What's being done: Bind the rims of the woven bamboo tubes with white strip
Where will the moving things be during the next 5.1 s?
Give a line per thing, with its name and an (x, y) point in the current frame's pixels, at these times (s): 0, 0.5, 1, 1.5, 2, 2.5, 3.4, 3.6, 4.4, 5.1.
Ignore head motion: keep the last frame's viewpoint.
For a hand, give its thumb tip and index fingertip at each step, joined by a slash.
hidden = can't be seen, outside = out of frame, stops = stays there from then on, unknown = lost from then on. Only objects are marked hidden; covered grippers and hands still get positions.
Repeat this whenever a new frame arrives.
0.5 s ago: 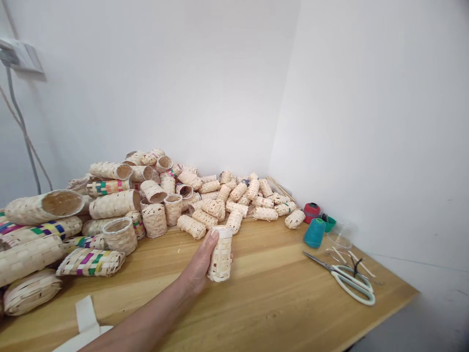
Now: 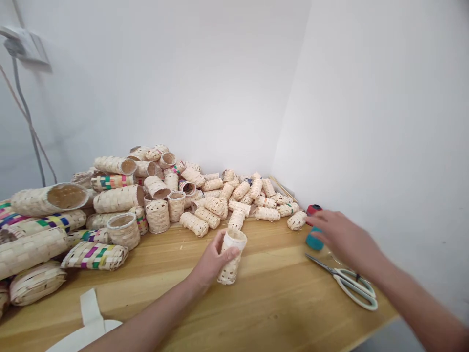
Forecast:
woven bamboo tube with white rim strip: (232, 257) (240, 274) (245, 282) (247, 280) (249, 285) (250, 288) (249, 297) (250, 289) (246, 292) (247, 286)
left hand: (241, 248)/(237, 233) (244, 254)/(246, 239) (244, 258)/(240, 253) (242, 256)/(241, 256) (242, 256)/(241, 259) (241, 257)/(241, 264) (245, 261)/(244, 268) (241, 255)/(239, 264) (240, 253)/(240, 261) (244, 259)/(244, 262)
right hand: (311, 229)/(307, 227) (255, 250)/(251, 253) (257, 258)/(253, 254) (253, 249)/(253, 256) (257, 255)/(249, 251) (259, 258)/(249, 257) (257, 255)/(253, 258) (257, 255)/(249, 254) (253, 257)/(248, 258) (257, 254)/(254, 257)

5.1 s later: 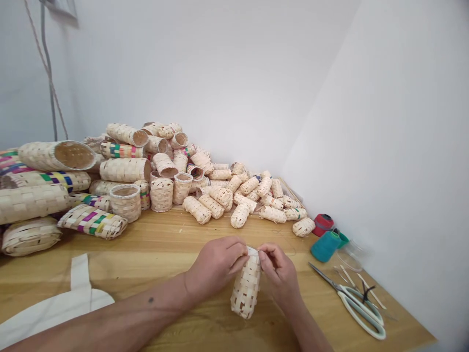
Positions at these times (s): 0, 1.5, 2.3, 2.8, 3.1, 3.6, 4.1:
woven bamboo tube with white rim strip: (246, 285) (247, 297) (252, 291) (252, 295) (253, 296) (257, 280) (255, 273)
left hand: (248, 255)/(247, 259) (252, 255)/(260, 251) (252, 255)/(251, 260) (244, 253)/(248, 257) (249, 255)/(251, 258) (264, 266)/(259, 274) (256, 264)/(257, 267)
right hand: (262, 253)/(257, 255) (262, 255)/(262, 268) (270, 251)/(270, 266) (272, 254)/(270, 269) (274, 259)/(272, 273) (274, 260)/(265, 266) (274, 248)/(271, 242)

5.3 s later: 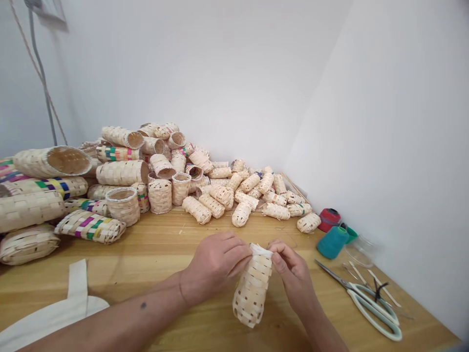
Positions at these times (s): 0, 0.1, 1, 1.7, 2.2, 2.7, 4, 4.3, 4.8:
woven bamboo tube with white rim strip: (253, 286) (251, 286) (251, 271) (253, 278) (253, 279) (250, 275) (261, 270) (273, 282) (281, 298)
left hand: (251, 256)/(252, 258) (250, 257)/(252, 258) (250, 258)/(252, 266) (258, 265)/(256, 268) (254, 253)/(259, 261) (256, 278)/(253, 231) (249, 252)/(248, 256) (248, 237)/(243, 243) (250, 252)/(252, 238)
right hand: (273, 252)/(269, 260) (272, 253)/(269, 262) (274, 261)/(264, 250) (269, 260)/(267, 271) (267, 266)/(262, 272) (276, 255)/(274, 262) (277, 256)/(272, 257) (282, 259)/(280, 263) (289, 259)/(287, 265)

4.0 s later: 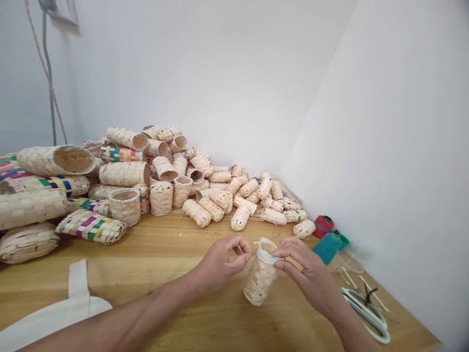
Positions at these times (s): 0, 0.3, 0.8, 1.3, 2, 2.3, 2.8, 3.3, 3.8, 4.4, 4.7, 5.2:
woven bamboo tube with white rim strip: (262, 273) (273, 284) (281, 298) (305, 305) (281, 305) (292, 296) (267, 281) (256, 287) (254, 288) (237, 280) (244, 281) (250, 287)
left hand: (250, 255)/(249, 259) (251, 240)/(245, 246) (251, 254)/(253, 242) (275, 301)/(278, 306) (224, 209)/(224, 217) (220, 214)/(220, 221) (247, 248)/(249, 248) (246, 250)/(248, 253) (247, 243)/(247, 249) (241, 238)/(239, 245) (243, 241)/(239, 246) (249, 249)/(243, 252)
right hand: (277, 259)/(272, 260) (282, 262)/(279, 266) (289, 261)/(286, 268) (316, 258)/(308, 263) (294, 268)/(279, 249) (298, 254)/(288, 244) (284, 247)/(282, 245) (273, 253)/(267, 246) (270, 254)/(264, 252) (260, 255)/(253, 254) stops

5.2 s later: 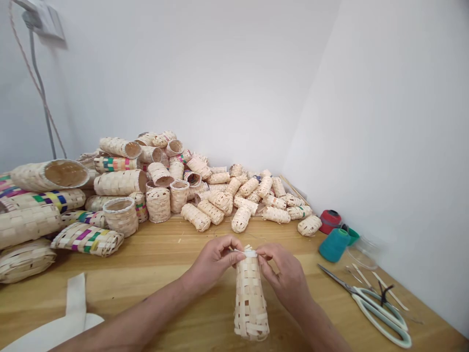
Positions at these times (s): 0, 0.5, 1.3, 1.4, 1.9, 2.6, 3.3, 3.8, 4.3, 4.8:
woven bamboo tube with white rim strip: (251, 294) (250, 285) (249, 288) (250, 289) (254, 300) (247, 298) (246, 303) (243, 293) stops
left hand: (247, 253)/(242, 257) (245, 253)/(244, 260) (246, 257)/(243, 262) (247, 257)/(244, 261) (251, 270)/(247, 267) (249, 267)/(249, 264) (253, 267)/(251, 268) stops
right hand: (261, 257)/(255, 256) (263, 257)/(253, 255) (261, 258)/(255, 260) (261, 258)/(258, 261) (263, 258)/(260, 263) (262, 262)/(257, 265) (263, 259)/(259, 268) (263, 257)/(259, 262) (263, 267)/(260, 269) (265, 263)/(264, 269)

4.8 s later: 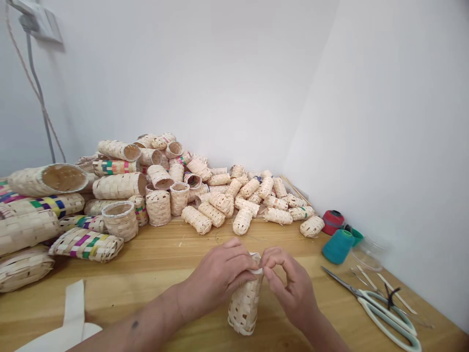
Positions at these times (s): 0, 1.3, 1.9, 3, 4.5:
woven bamboo tube with white rim strip: (246, 297) (245, 286) (244, 289) (245, 280) (240, 281)
left hand: (257, 275)/(258, 274) (250, 261)/(253, 268) (243, 261)/(250, 273) (242, 272)/(249, 269) (251, 265)/(257, 267)
right hand: (268, 268)/(267, 275) (267, 270)/(263, 273) (265, 271)/(256, 273) (267, 266)/(263, 273) (264, 267)/(255, 266)

